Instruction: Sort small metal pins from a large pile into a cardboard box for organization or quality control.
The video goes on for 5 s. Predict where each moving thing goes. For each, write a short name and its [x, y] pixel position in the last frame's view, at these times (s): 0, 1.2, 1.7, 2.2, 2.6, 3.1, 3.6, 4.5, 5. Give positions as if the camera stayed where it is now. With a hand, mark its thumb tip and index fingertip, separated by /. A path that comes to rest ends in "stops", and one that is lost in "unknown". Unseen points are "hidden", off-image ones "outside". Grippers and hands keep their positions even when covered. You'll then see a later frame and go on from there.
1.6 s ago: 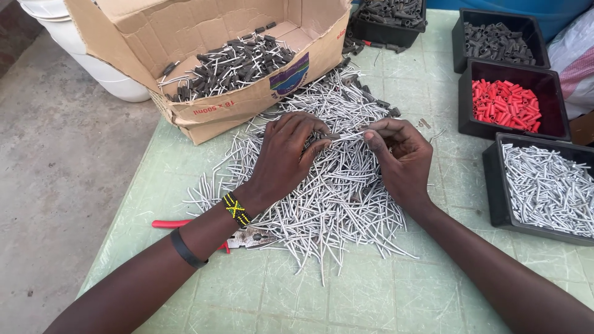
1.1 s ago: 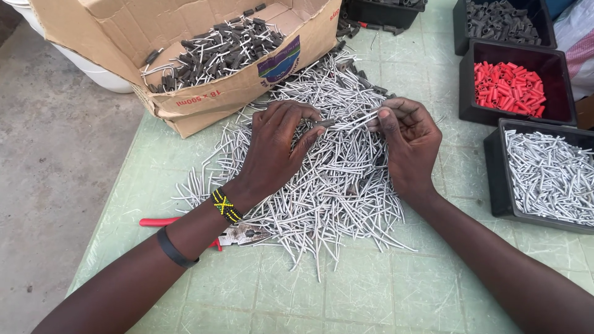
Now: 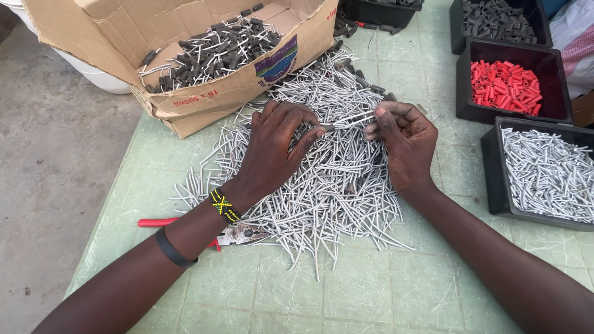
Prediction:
black plastic sleeve: [327, 128] [330, 131] [231, 10] hidden hidden hidden hidden hidden hidden
thin white metal pin: [355, 121] [347, 130] [248, 1] hidden hidden hidden hidden hidden hidden
thin white metal pin: hidden hidden hidden [389, 127] [393, 145] [394, 144] [378, 154] [391, 156] [388, 158]
left hand: [322, 127]/[318, 123] [329, 139]/[330, 118] [230, 17]/[224, 3] [355, 186]/[360, 177] [367, 186]/[365, 176] [362, 200]/[361, 187] [359, 157]/[365, 148] [362, 190]/[362, 181] [364, 188]/[365, 178]
right hand: [379, 109]/[379, 105] [357, 127]/[359, 119] [371, 117]/[372, 116] [410, 113]/[409, 108] [411, 145]/[409, 136] [400, 151]/[401, 138] [401, 155]/[400, 146] stops

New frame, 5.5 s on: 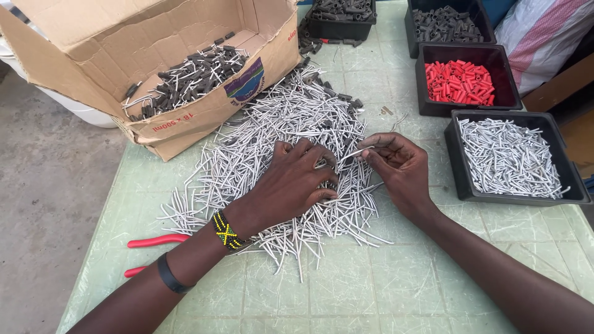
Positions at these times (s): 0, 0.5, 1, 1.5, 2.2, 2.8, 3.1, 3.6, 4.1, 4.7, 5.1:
thin white metal pin: [354, 154] [348, 149] [341, 150] [340, 158] hidden hidden hidden hidden hidden hidden hidden
black plastic sleeve: hidden hidden [321, 148] [329, 157] hidden hidden hidden hidden hidden hidden hidden
thin white metal pin: hidden hidden hidden hidden hidden hidden [375, 130] [378, 128] [379, 123] [381, 126] [383, 119]
left hand: [337, 197]/[331, 184] [329, 154]/[331, 147] [319, 141]/[321, 139] [327, 155]/[336, 149] [206, 85]/[190, 56] [327, 179]/[328, 163] [342, 145]/[339, 135] [340, 148]/[336, 138] [332, 147]/[335, 139] [296, 128]/[300, 115] [360, 149]/[366, 144]
right hand: [364, 152]/[363, 145] [364, 151]/[365, 143] [358, 155]/[363, 150] [356, 160]/[359, 160] [365, 144]/[357, 134] [352, 154]/[344, 145] [393, 128]/[377, 120] [396, 125]/[382, 123] [399, 125]/[388, 121] [402, 119]/[385, 115] [405, 120]/[390, 116]

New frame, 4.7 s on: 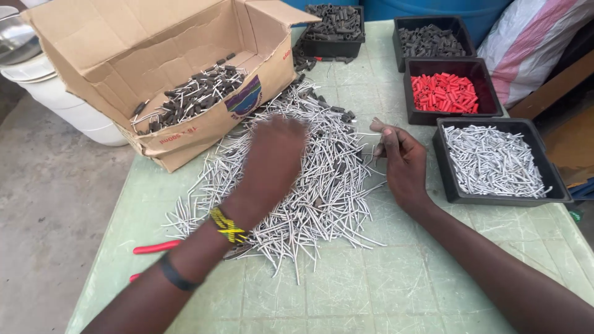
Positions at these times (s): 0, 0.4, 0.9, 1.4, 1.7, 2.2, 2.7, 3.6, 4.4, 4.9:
thin white metal pin: [369, 135] [371, 128] [371, 125] [379, 122] [353, 138] [314, 166] [314, 168] [309, 176] hidden hidden
black plastic sleeve: hidden hidden hidden hidden [328, 141] [284, 169] [288, 171] [299, 176] hidden hidden
left hand: [291, 138]/[294, 126] [353, 157]/[358, 152] [358, 150]/[353, 140] [363, 143]/[361, 136] [330, 147]/[331, 136] [289, 171]/[289, 160] [291, 172]/[293, 162] [297, 181]/[300, 172] [204, 78]/[187, 44] [316, 142]/[315, 137]
right hand: [388, 127]/[373, 125] [391, 128]/[378, 125] [385, 131]/[377, 123] [391, 130]/[382, 121] [367, 138]/[358, 129] [336, 165]/[330, 155] [332, 168]/[326, 157] [322, 180]/[314, 167] [319, 140]/[309, 133] [330, 127]/[333, 123]

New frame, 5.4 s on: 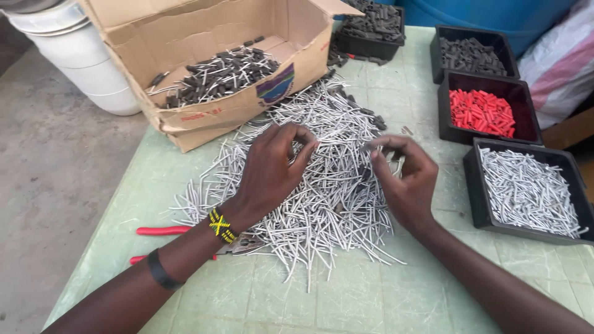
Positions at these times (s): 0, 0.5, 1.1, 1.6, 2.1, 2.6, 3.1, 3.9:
black plastic sleeve: [370, 147] [347, 177] [350, 176] [348, 173] [325, 192] [307, 177] [299, 171] [298, 171]
thin white metal pin: hidden [322, 172] [323, 173] [323, 173] [315, 192] [323, 180] hidden hidden
left hand: [316, 143]/[311, 140] [302, 173]/[309, 167] [302, 174]/[308, 169] [302, 174]/[308, 168] [319, 194]/[323, 181] [303, 182]/[308, 176] [297, 175]/[297, 169] [298, 175]/[297, 168]
right hand: [369, 150]/[371, 143] [352, 181]/[349, 173] [354, 178]/[350, 171] [355, 176]/[349, 169] [339, 195]/[336, 186] [342, 189]/[339, 180] [339, 196]/[335, 195] [337, 195]/[335, 194]

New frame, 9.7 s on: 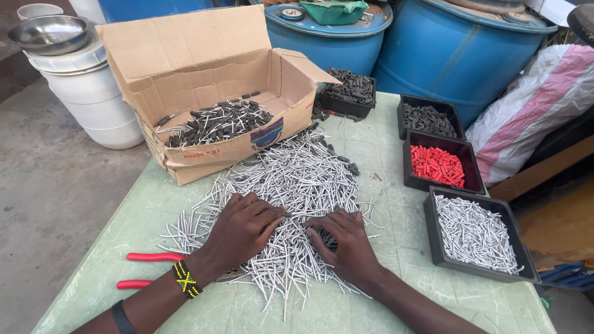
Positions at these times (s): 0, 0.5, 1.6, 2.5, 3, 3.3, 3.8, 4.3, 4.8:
left hand: [281, 220]/[285, 210] [279, 220]/[284, 210] [283, 219]/[284, 211] [279, 219]/[283, 209] [282, 216]/[285, 203] [241, 120]/[248, 114] [303, 186]/[303, 160] [301, 188]/[305, 172] [303, 190]/[310, 179]
right hand: [308, 233]/[307, 225] [307, 232]/[304, 225] [311, 232]/[307, 226] [309, 233]/[305, 227] [307, 234]/[304, 224] [309, 232]/[304, 226] [313, 232]/[310, 229] [353, 184]/[354, 181] [359, 155]/[357, 153]

